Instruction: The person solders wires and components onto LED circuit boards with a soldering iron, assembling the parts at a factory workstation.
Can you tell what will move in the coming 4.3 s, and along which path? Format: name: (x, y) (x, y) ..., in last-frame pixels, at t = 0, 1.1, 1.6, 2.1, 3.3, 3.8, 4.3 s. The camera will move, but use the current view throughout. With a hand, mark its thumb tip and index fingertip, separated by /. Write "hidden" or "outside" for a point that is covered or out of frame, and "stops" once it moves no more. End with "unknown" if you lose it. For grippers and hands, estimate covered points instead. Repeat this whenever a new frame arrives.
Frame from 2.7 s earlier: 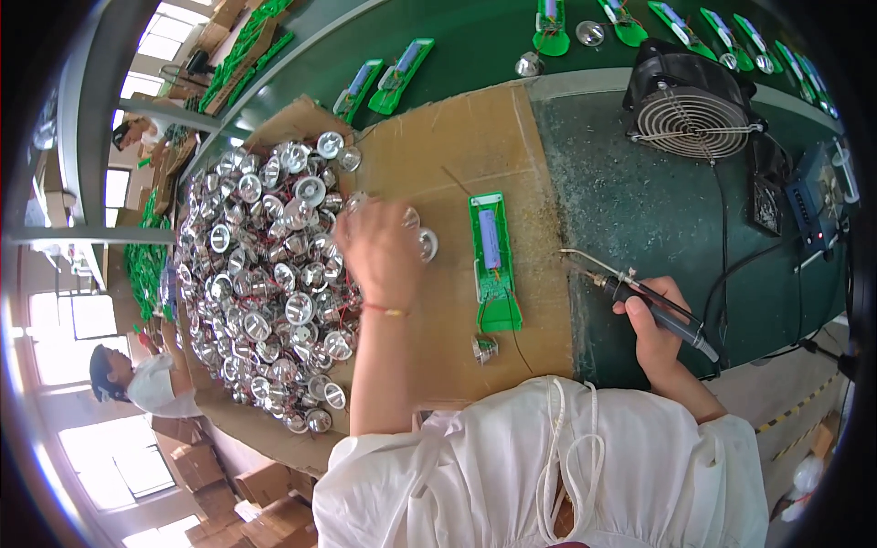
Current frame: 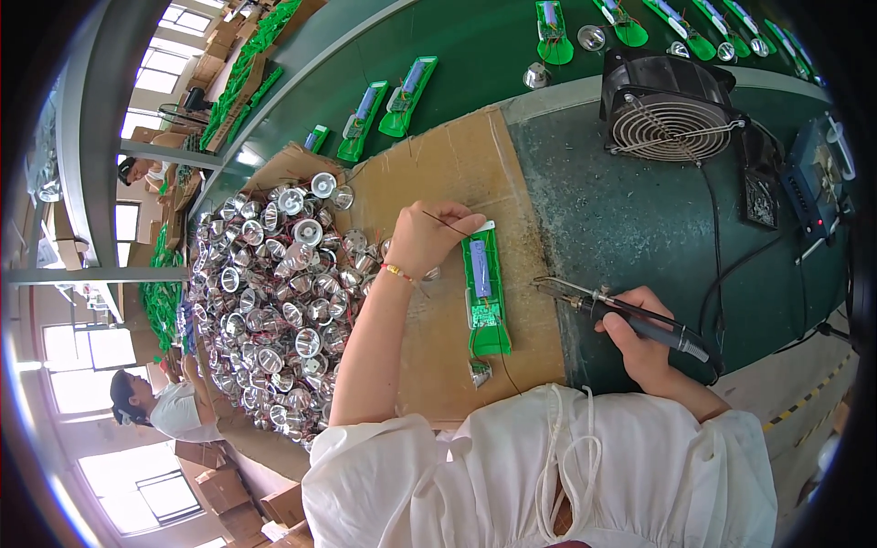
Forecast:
green lamp housing with battery and board: (484, 289) (484, 287) (488, 287) (485, 288) (491, 218) (526, 47) (526, 47)
green lamp housing with battery and board: (407, 96) (407, 96) (407, 96) (407, 96) (407, 96) (459, 79) (485, 241)
silver LED reflector cup: (480, 371) (480, 371) (480, 371) (480, 371) (482, 310) (509, 88) (509, 88)
left hand: (478, 219)/(467, 219) (469, 231)/(467, 229) (453, 231)/(453, 228) (472, 231)/(469, 223) (481, 263)/(471, 270) (467, 56)/(432, 42) (514, 284)/(454, 226)
right hand: (608, 313)/(612, 306) (607, 313)/(611, 307) (608, 316)/(612, 307) (608, 313)/(610, 307) (621, 306)/(624, 301) (617, 317)/(625, 307) (623, 296)/(626, 291)

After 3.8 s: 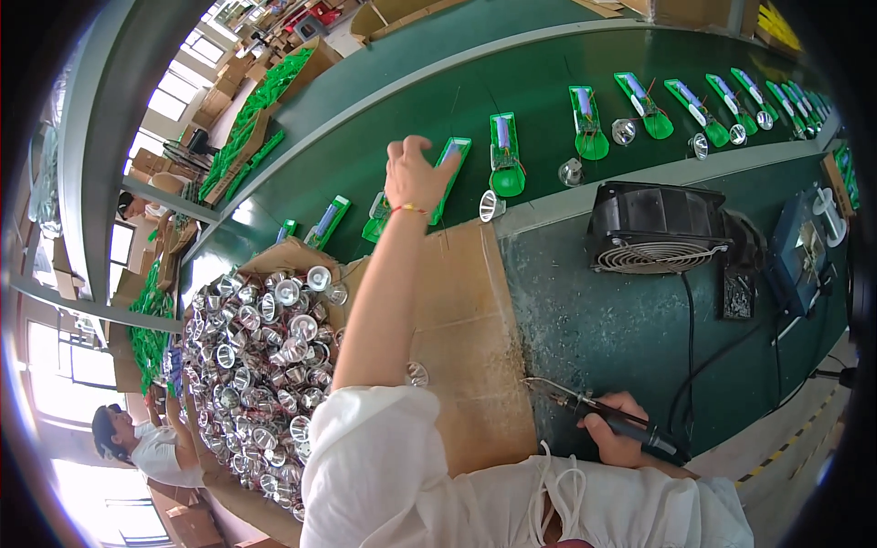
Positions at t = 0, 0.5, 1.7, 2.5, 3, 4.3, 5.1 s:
soldering iron: (623, 422) (620, 405) (577, 440) (589, 441) (588, 442) (618, 420) (623, 413)
green lamp housing with battery and board: (447, 178) (451, 365) (478, 382) (478, 382) (478, 382) (468, 388) (503, 192)
green lamp housing with battery and board: (378, 216) (378, 216) (378, 216) (378, 216) (378, 216) (378, 216) (453, 318)
silver LED reflector cup: (415, 374) (415, 374) (468, 459) (463, 462) (458, 469) (461, 460) (475, 242)
left hand: (455, 156)/(422, 138) (491, 390)/(437, 340) (468, 415)/(462, 419) (468, 413)/(463, 419) (477, 420)/(469, 422) (472, 407)/(466, 405) (476, 351)/(441, 315)
right hand: (587, 414)/(595, 404) (593, 397)/(597, 391) (540, 435)/(551, 427) (558, 432)/(566, 424) (554, 436)/(564, 428) (587, 412)/(595, 403) (593, 403)/(601, 395)

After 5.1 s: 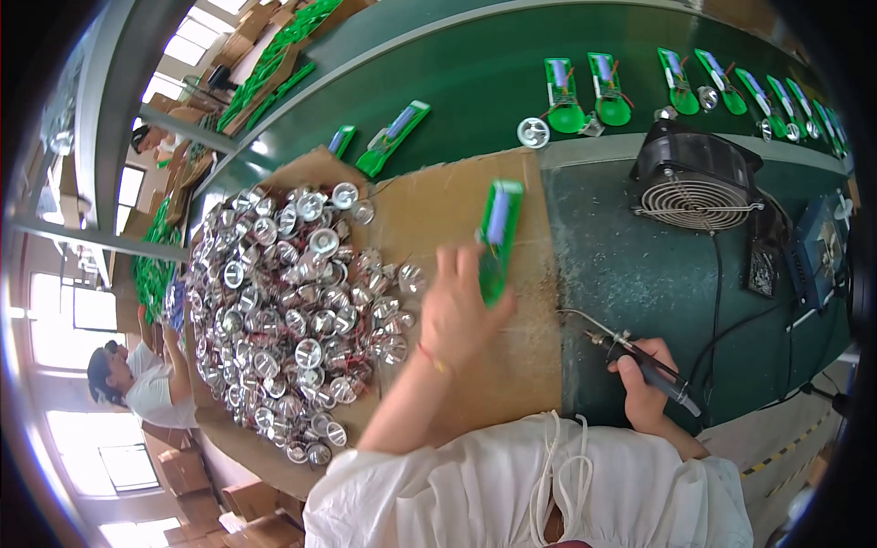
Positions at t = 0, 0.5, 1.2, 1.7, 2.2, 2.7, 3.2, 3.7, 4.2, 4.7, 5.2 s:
soldering iron: (650, 370) (645, 378) (613, 397) (596, 393) (608, 391) (609, 396) (613, 395) (626, 388) (646, 377) (642, 378) (637, 368)
green lamp housing with battery and board: (497, 240) (496, 330) (496, 330) (496, 330) (496, 330) (496, 330) (496, 330) (500, 328) (517, 256) (536, 116) (536, 116)
green lamp housing with battery and board: (393, 137) (393, 137) (393, 137) (393, 137) (393, 137) (393, 137) (393, 137) (393, 137) (393, 137) (440, 119) (502, 323)
silver LED reflector cup: hidden hidden (462, 398) (483, 400) (485, 398) (491, 403) (491, 404) (492, 403) (508, 338) (530, 165) (530, 165)
left hand: (510, 284)/(478, 242) (400, 260)/(394, 256) (463, 354)/(462, 351) (484, 355)/(482, 355) (486, 351)/(483, 358) (499, 362)/(493, 362) (499, 359)/(494, 361) (499, 358)/(493, 363) (497, 290)/(493, 297) (428, 155)/(421, 125) (465, 334)/(435, 305)
right hand: (622, 355)/(628, 349) (619, 361)/(625, 355) (580, 389)/(591, 379) (563, 384)/(573, 377) (576, 380)/(586, 371) (576, 383)/(585, 377) (580, 381)/(587, 375) (600, 375)/(606, 369) (614, 359)/(621, 356) (603, 361)/(611, 359) (611, 351)/(617, 349)

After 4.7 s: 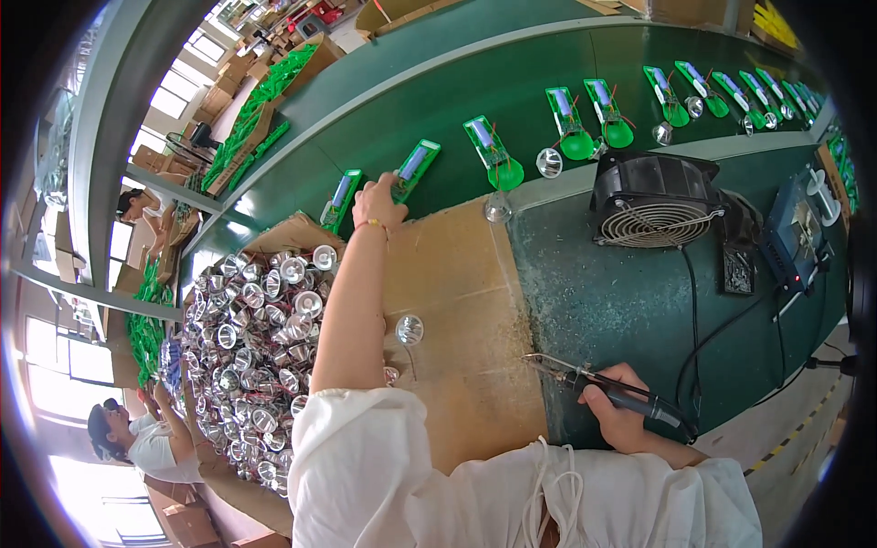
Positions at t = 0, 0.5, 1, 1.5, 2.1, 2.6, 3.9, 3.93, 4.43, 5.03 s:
soldering iron: (628, 397) (621, 388) (633, 396) (600, 422) (594, 414) (593, 419) (589, 416) (589, 416) (582, 416) (596, 416)
green lamp housing with battery and board: (412, 171) (484, 361) stops
left hand: (405, 206)/(396, 177) (450, 374)/(419, 349) (417, 340)/(414, 340) (461, 398)/(462, 397) (473, 396)/(471, 393) (476, 396)/(472, 393) (475, 387)/(471, 392) stops
right hand: (586, 386)/(595, 383) (593, 376)/(599, 373) (600, 382)/(605, 379) (567, 418)/(576, 405) (555, 407)/(565, 401) (556, 410)/(566, 404) (555, 409)/(565, 400) (557, 409)/(566, 400) (547, 410)/(556, 402) (563, 410)/(574, 400)

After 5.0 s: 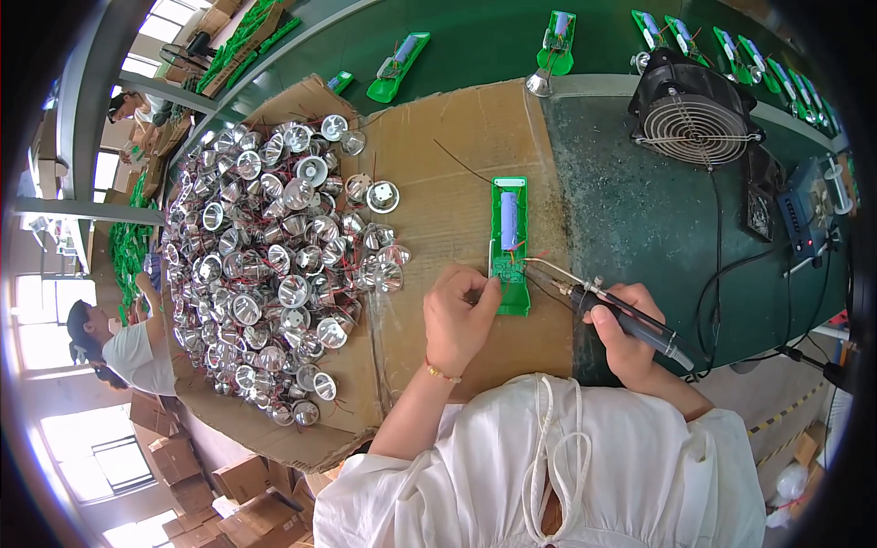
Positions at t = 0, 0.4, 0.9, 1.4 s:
soldering iron: (629, 321) (661, 308) (653, 302) (655, 295)
green lamp housing with battery and board: (510, 247) (512, 227) (504, 39) (504, 39)
green lamp housing with battery and board: (397, 67) (397, 67) (409, 56) (487, 225)
silver LED reflector cup: hidden (498, 321) (488, 85) (488, 85)
left hand: (492, 278)/(486, 285) (492, 269)/(487, 271) (408, 86)/(386, 79) (489, 269)/(452, 257)
right hand: (595, 309)/(605, 300) (630, 286)/(636, 282) (621, 285)/(629, 281) (626, 276)/(632, 274)

